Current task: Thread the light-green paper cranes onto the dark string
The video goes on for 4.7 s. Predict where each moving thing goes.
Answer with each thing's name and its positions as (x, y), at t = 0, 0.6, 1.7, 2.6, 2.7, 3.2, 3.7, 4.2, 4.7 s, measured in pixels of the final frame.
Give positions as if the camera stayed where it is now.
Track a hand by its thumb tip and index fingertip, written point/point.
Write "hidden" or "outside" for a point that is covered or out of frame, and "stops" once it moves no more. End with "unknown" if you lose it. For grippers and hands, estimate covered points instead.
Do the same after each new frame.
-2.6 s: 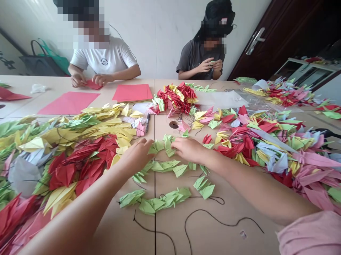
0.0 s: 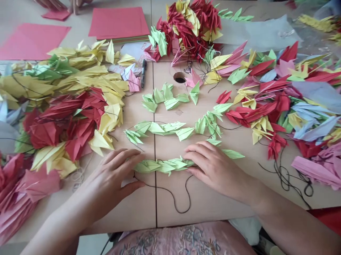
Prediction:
stack of light-green paper cranes: (165, 166) (159, 167) (164, 166) (171, 162) (170, 163) (170, 159) (171, 159) (172, 161) (169, 163)
left hand: (143, 177)/(146, 157) (130, 170)/(133, 151) (148, 171)/(155, 156) (164, 177)/(164, 145) (162, 168)/(166, 145) (151, 164)/(159, 151) (152, 165)/(160, 155) (151, 167)/(154, 164) (152, 165)/(160, 161)
right hand: (188, 166)/(185, 161) (193, 164)/(189, 159) (180, 174)/(174, 156) (175, 167)/(170, 156) (175, 169)/(168, 157) (180, 164)/(176, 155) (183, 161)/(177, 154) (183, 163)/(177, 157) (182, 164)/(173, 162)

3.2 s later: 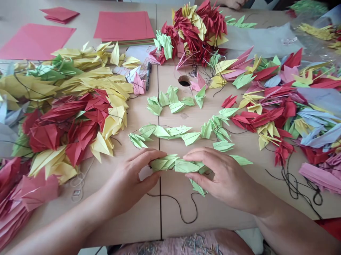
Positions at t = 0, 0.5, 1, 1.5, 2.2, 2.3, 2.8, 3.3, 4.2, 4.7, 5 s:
stack of light-green paper cranes: (177, 165) (178, 164) (179, 167) (176, 169) (174, 173) (172, 175) (175, 174) (175, 172) (179, 171) (178, 168) (177, 169)
dark string: (185, 216) (184, 216) (184, 216) (184, 216) (183, 217) (183, 217) (183, 215) (185, 208) stops
left hand: (157, 169)/(165, 157) (158, 170)/(167, 161) (156, 173)/(161, 169) (158, 171)/(167, 167) (161, 177)/(170, 168) (165, 181)/(171, 171) (168, 175)/(165, 170) (166, 175)/(168, 171) (165, 174)/(166, 183) (161, 171)/(166, 179) (162, 170)/(167, 180)
right hand: (188, 170)/(184, 161) (191, 167)/(185, 159) (191, 169)/(185, 163) (190, 170)/(181, 168) (188, 172)/(179, 171) (186, 175)/(178, 173) (185, 182)/(178, 167) (191, 178)/(181, 167) (189, 172)/(183, 159) (202, 169)/(196, 165) (196, 174)/(191, 171)

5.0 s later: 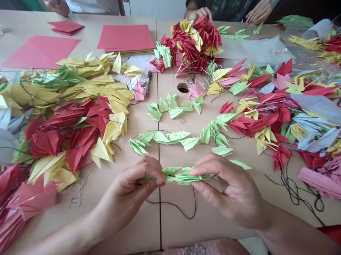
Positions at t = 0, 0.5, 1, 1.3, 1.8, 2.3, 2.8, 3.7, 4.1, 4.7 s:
stack of light-green paper cranes: (176, 175) (176, 180) (173, 182) (170, 184) (170, 203) (169, 199) (160, 209) (159, 209) (146, 190) (149, 188)
dark string: (184, 214) (184, 214) (184, 215) (184, 215) (186, 217) (186, 217) (179, 219) (176, 210) (175, 206) (181, 209)
left hand: (162, 176)/(167, 186) (161, 181)/(162, 190) (167, 185)/(168, 187) (169, 181)/(165, 181) (173, 187)/(180, 182) (172, 193)/(181, 171) (159, 188)/(181, 167) (169, 186)/(186, 173) (154, 177)/(166, 171) (155, 170)/(168, 169)
right hand: (196, 180)/(190, 177) (198, 177)/(198, 171) (188, 183)/(185, 178) (183, 188)/(180, 180) (181, 211)/(173, 187) (184, 207)/(175, 185) (186, 207)/(176, 193) (183, 214)/(176, 197) (193, 189)/(186, 166) (175, 180)/(172, 173)

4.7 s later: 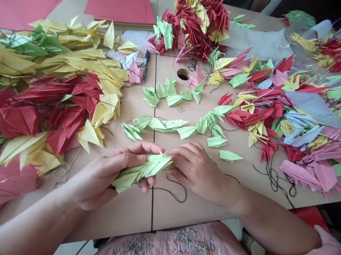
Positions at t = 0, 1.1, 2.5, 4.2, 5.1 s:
stack of light-green paper cranes: (143, 172) (140, 183) (146, 180) (112, 168) (116, 172)
dark string: (176, 193) (182, 190) (178, 199) (175, 184) (191, 186)
small bunch of light-green paper cranes: hidden (193, 156) (195, 188) (195, 188) (258, 180)
light-green paper crane: hidden (174, 145) (168, 151) stops
left hand: (150, 155)/(163, 154) (146, 172)/(160, 173) (149, 165)/(167, 158) (115, 175)/(120, 164) (121, 176)/(122, 167)
right hand: (169, 168)/(166, 161) (184, 154)/(180, 131) (182, 182)/(171, 149) unknown

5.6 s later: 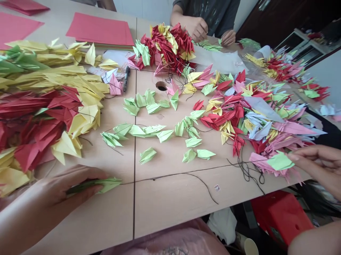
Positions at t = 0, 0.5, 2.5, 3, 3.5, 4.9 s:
stack of light-green paper cranes: (88, 184) (73, 184) stops
dark string: (174, 179) (177, 172) (143, 185) (155, 181) (166, 177) (190, 174)
small bunch of light-green paper cranes: (217, 178) (198, 187) (190, 199) (198, 185) (204, 171) (159, 171)
light-green paper crane: (148, 155) (148, 155) (148, 155) (148, 155) (148, 155) (142, 163)

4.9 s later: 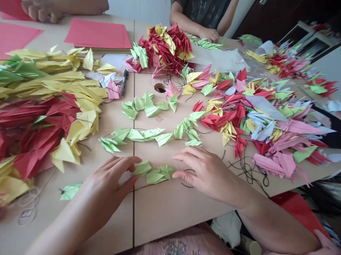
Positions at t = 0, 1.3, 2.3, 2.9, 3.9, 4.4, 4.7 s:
light-green paper crane: hidden (183, 144) (180, 171) (180, 171) (180, 171) (178, 169) (178, 158)
left hand: (137, 172)/(139, 163) (142, 172)/(142, 162) (143, 173)/(144, 164) (142, 173)/(144, 163) (142, 171)/(145, 163) (133, 170)/(142, 163) (141, 178)/(151, 160)
right hand: (175, 170)/(176, 158) (187, 140)/(187, 145) (193, 117)/(191, 110) (202, 108)/(197, 105) (204, 126)/(197, 125) (180, 170)/(175, 167) (183, 159)/(182, 162)

